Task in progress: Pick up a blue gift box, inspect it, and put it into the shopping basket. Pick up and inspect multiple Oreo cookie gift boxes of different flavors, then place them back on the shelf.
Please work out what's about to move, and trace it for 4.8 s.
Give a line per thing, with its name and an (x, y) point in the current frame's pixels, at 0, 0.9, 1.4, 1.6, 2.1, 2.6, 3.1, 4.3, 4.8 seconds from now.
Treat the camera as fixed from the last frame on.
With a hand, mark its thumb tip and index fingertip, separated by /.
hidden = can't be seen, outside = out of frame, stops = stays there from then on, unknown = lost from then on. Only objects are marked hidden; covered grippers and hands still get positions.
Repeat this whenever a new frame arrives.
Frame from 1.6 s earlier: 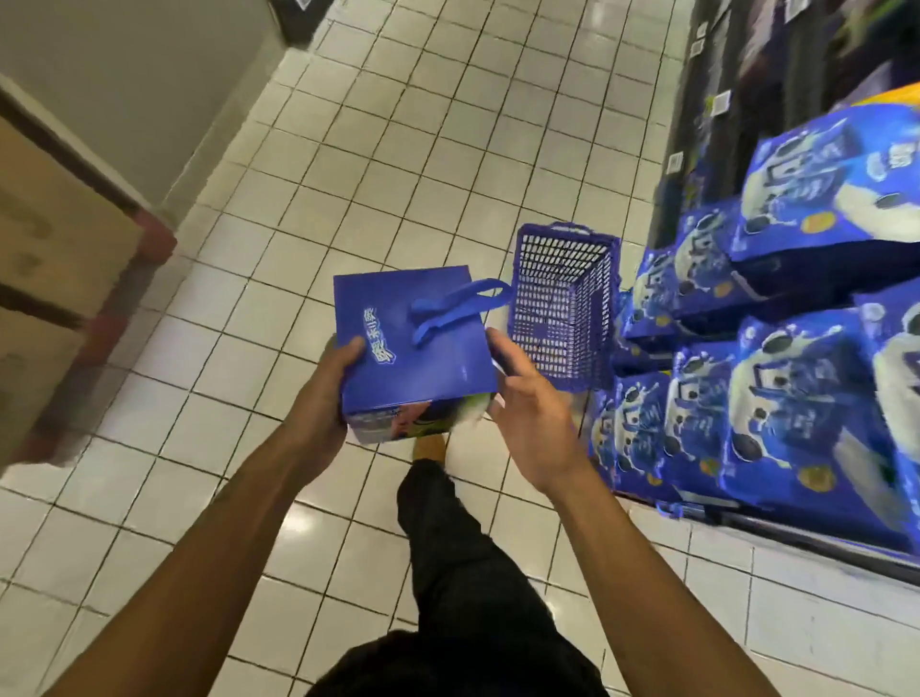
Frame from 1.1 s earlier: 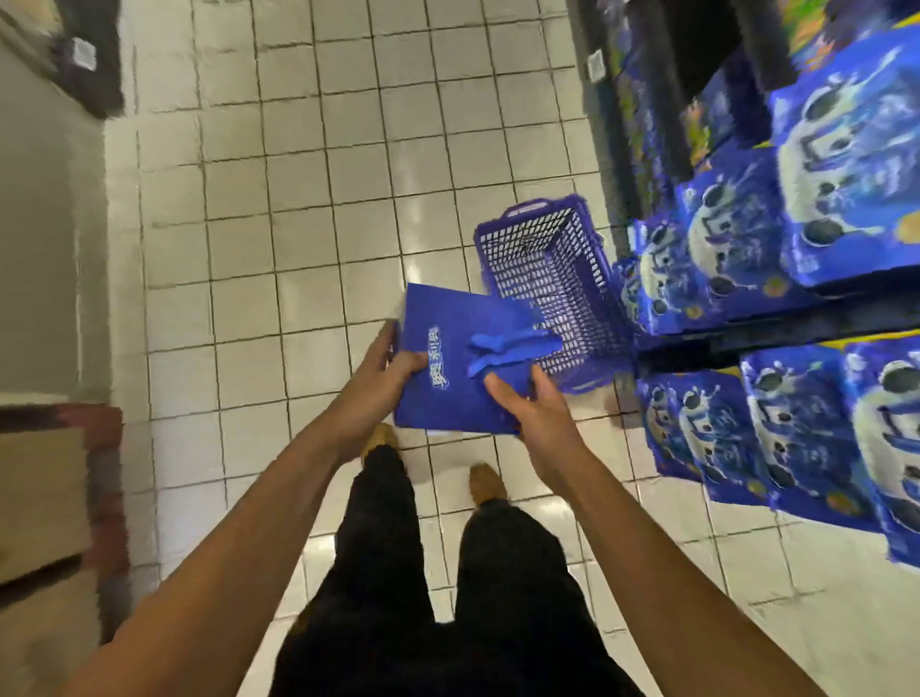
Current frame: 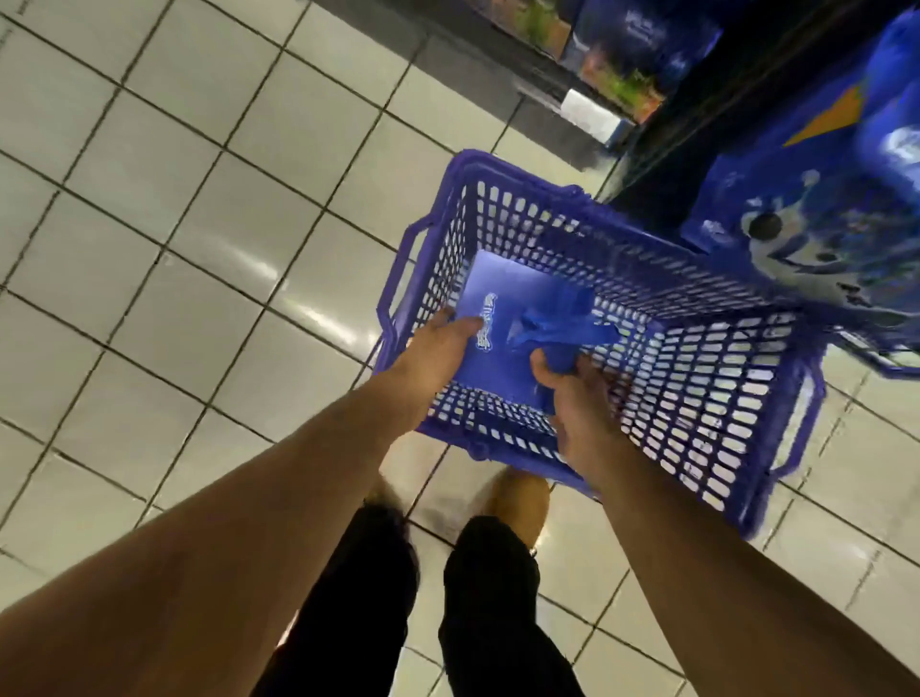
blue Oreo gift box with ribbon handle: (520, 331) (501, 348) (501, 348) hidden hidden hidden hidden hidden hidden
left hand: (474, 323)/(469, 322) (452, 391)/(458, 400) unknown
right hand: (526, 358)/(534, 352) (577, 435)/(568, 415) unknown

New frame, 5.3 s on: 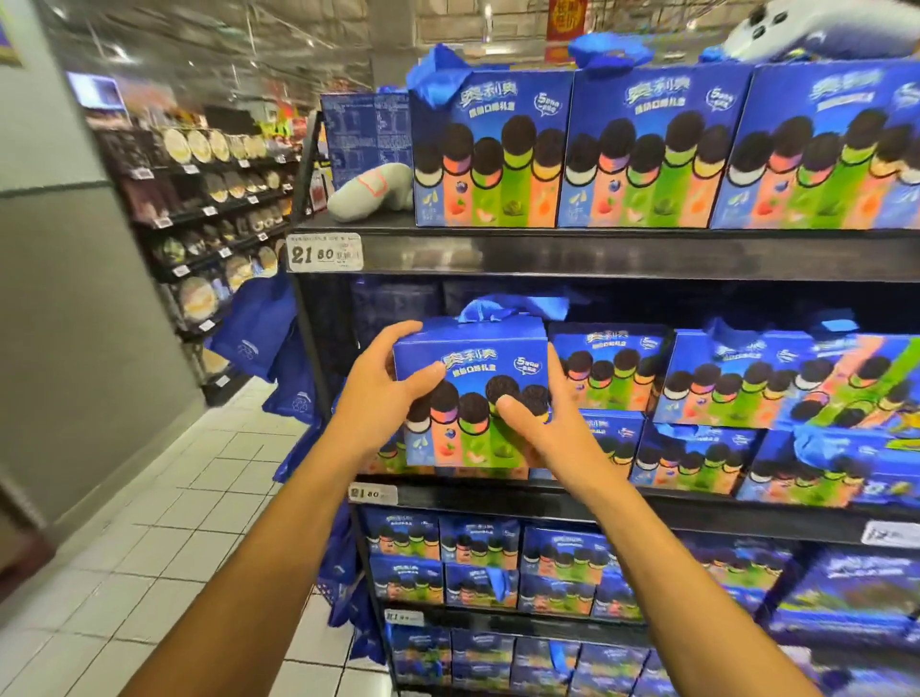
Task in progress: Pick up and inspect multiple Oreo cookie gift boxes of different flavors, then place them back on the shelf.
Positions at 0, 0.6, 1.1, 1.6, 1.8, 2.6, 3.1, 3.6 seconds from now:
blue Oreo gift box with ribbon handle: (473, 395) (521, 423) (531, 383) (510, 372) (508, 376) (475, 361) (482, 384) (483, 394)
left hand: (440, 367)/(424, 327) (443, 416)/(434, 394) (494, 402)/(495, 391) (440, 383)/(456, 378) (423, 370)/(426, 352) (385, 338)/(439, 350) (401, 355)/(445, 366) (395, 344)/(433, 351)
right hand: (494, 404)/(532, 344) (584, 406)/(551, 395) (612, 381)/(565, 373) (579, 353)/(549, 357) (557, 346)/(530, 363) (515, 361)/(547, 340) (503, 402)/(540, 348) (510, 419)/(553, 361)

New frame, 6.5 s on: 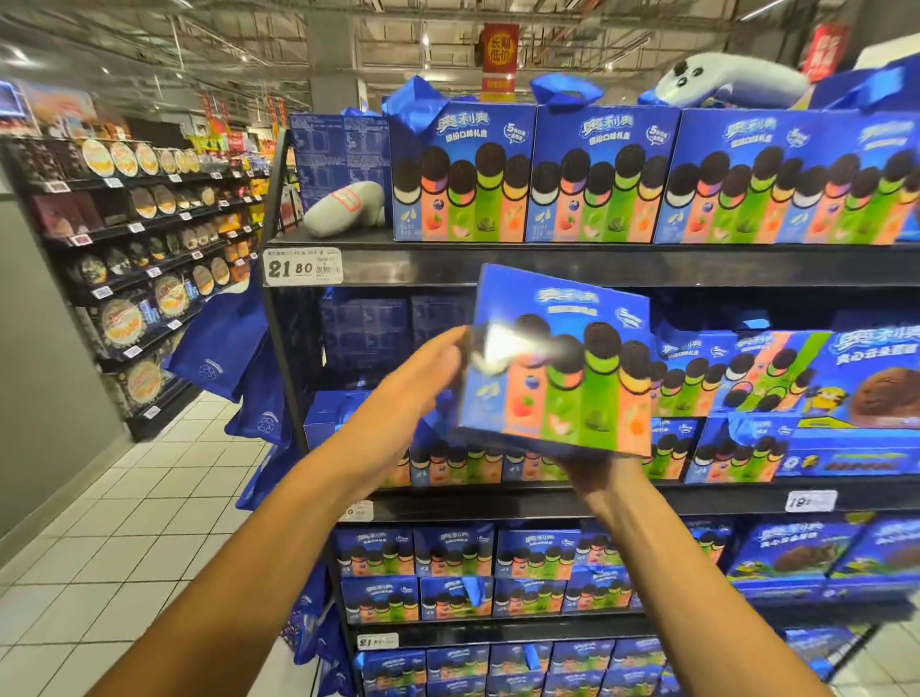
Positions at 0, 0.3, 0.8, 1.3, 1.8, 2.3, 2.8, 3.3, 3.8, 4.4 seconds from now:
blue Oreo gift box with ribbon handle: (556, 364) (492, 399) (431, 397) (461, 394) (457, 390) (447, 391) (411, 410) (469, 408) (462, 424) (416, 428)
left hand: (446, 348)/(476, 337) (425, 360)/(449, 367) (361, 382)/(394, 391) (399, 358)/(413, 365) (372, 353)/(415, 363) (373, 376)/(394, 401) (349, 365)/(384, 379) (373, 370)/(405, 366) (408, 393)/(433, 399) (371, 413)/(387, 398)
right hand: (575, 383)/(561, 384) (583, 356)/(562, 360) (526, 364)/(508, 355) (534, 386)/(515, 384) (523, 385)/(529, 363) (528, 379)/(510, 359) (519, 403)/(521, 358) (546, 376)/(502, 380) (551, 383)/(507, 386) (474, 415)/(492, 374)

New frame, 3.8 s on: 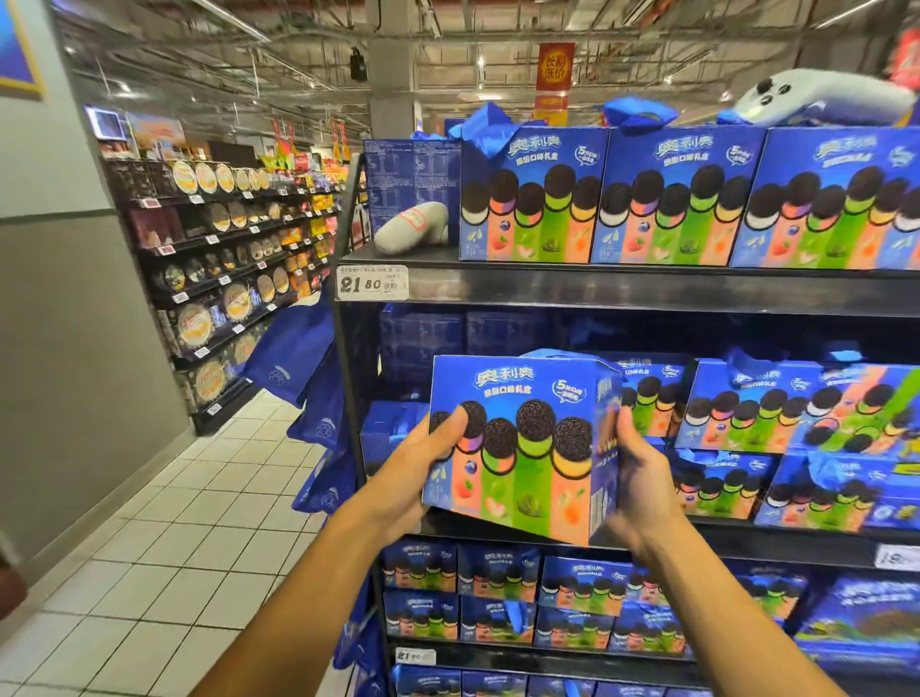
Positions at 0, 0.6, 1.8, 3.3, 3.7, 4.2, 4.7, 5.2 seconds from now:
blue Oreo gift box with ribbon handle: (523, 447) (479, 450) (508, 394) stops
left hand: (471, 412)/(493, 418) (432, 429)/(446, 415) (482, 387)/(475, 364) (488, 379)/(478, 373) (471, 397)/(472, 361) (448, 203)/(445, 180) (522, 176)/(481, 146) (497, 177)/(471, 151)
right hand: (614, 409)/(567, 410) (539, 439)/(554, 396) (539, 403)/(549, 371) (545, 398)/(563, 389) (539, 381)/(554, 354) (574, 231)/(579, 195) (623, 179)/(643, 124) (585, 180)/(611, 136)

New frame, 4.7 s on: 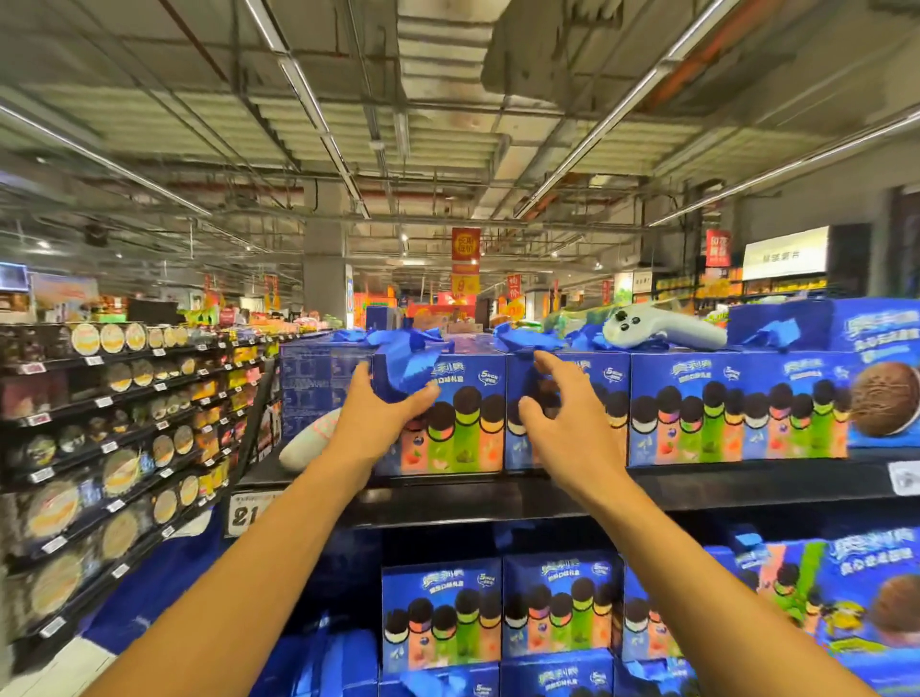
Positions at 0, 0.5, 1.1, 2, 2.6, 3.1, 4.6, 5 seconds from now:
blue Oreo gift box with ribbon handle: (440, 412) (426, 407) (435, 403) (468, 511) (384, 684) outside outside outside
left hand: (433, 394)/(393, 362) (409, 393)/(384, 369) (410, 387)/(381, 354) (344, 561)/(388, 501) outside/(313, 658) outside outside outside
right hand: (523, 398)/(532, 350) (489, 402)/(508, 359) (507, 386)/(498, 343) (559, 480)/(493, 455) outside/(466, 594) outside outside outside

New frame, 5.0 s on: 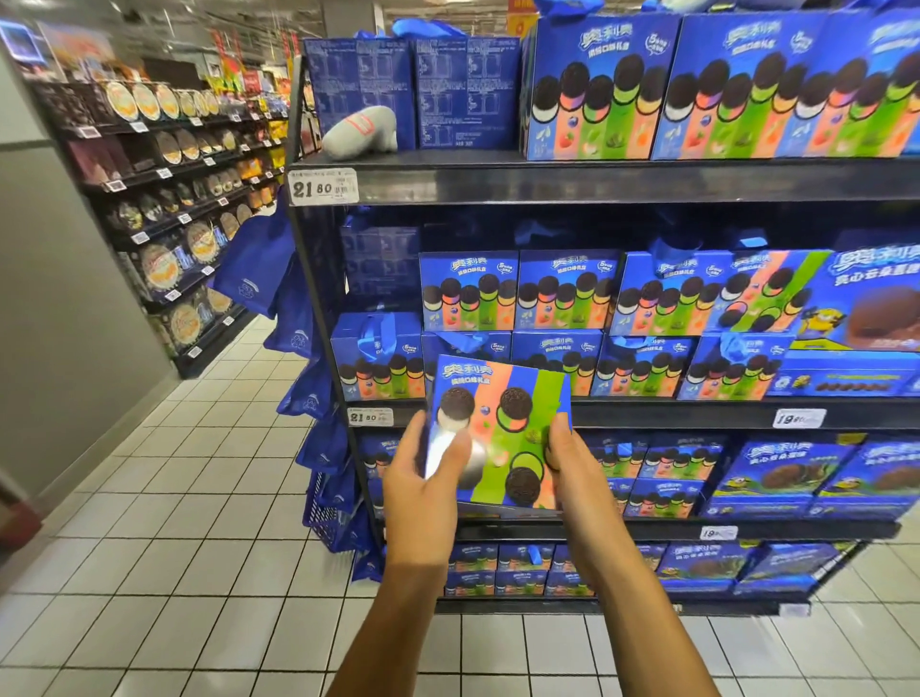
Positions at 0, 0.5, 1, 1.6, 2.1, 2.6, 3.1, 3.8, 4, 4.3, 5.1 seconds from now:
blue Oreo gift box with ribbon handle: (497, 435) (522, 427) (518, 427) (474, 420) (479, 431) (504, 426) (441, 428) (439, 443) (429, 426) (462, 431) (468, 461)
left hand: (464, 439)/(436, 408) (473, 450)/(464, 415) (458, 445)/(445, 403) (434, 427)/(429, 398) (380, 444)/(412, 423) (393, 426)/(396, 406) (355, 439)/(389, 422) (340, 452)/(382, 441) (359, 432)/(386, 415) (424, 419)/(403, 387) (432, 355)/(437, 374)
right hand: (547, 415)/(515, 416) (610, 437)/(565, 427) (608, 428)/(565, 416) (553, 402)/(538, 376) (570, 416)/(526, 409) (556, 419)/(531, 399) (533, 420)/(553, 374) (517, 441)/(509, 414) (520, 426)/(526, 385) (520, 413)/(512, 387) (545, 440)/(516, 433)

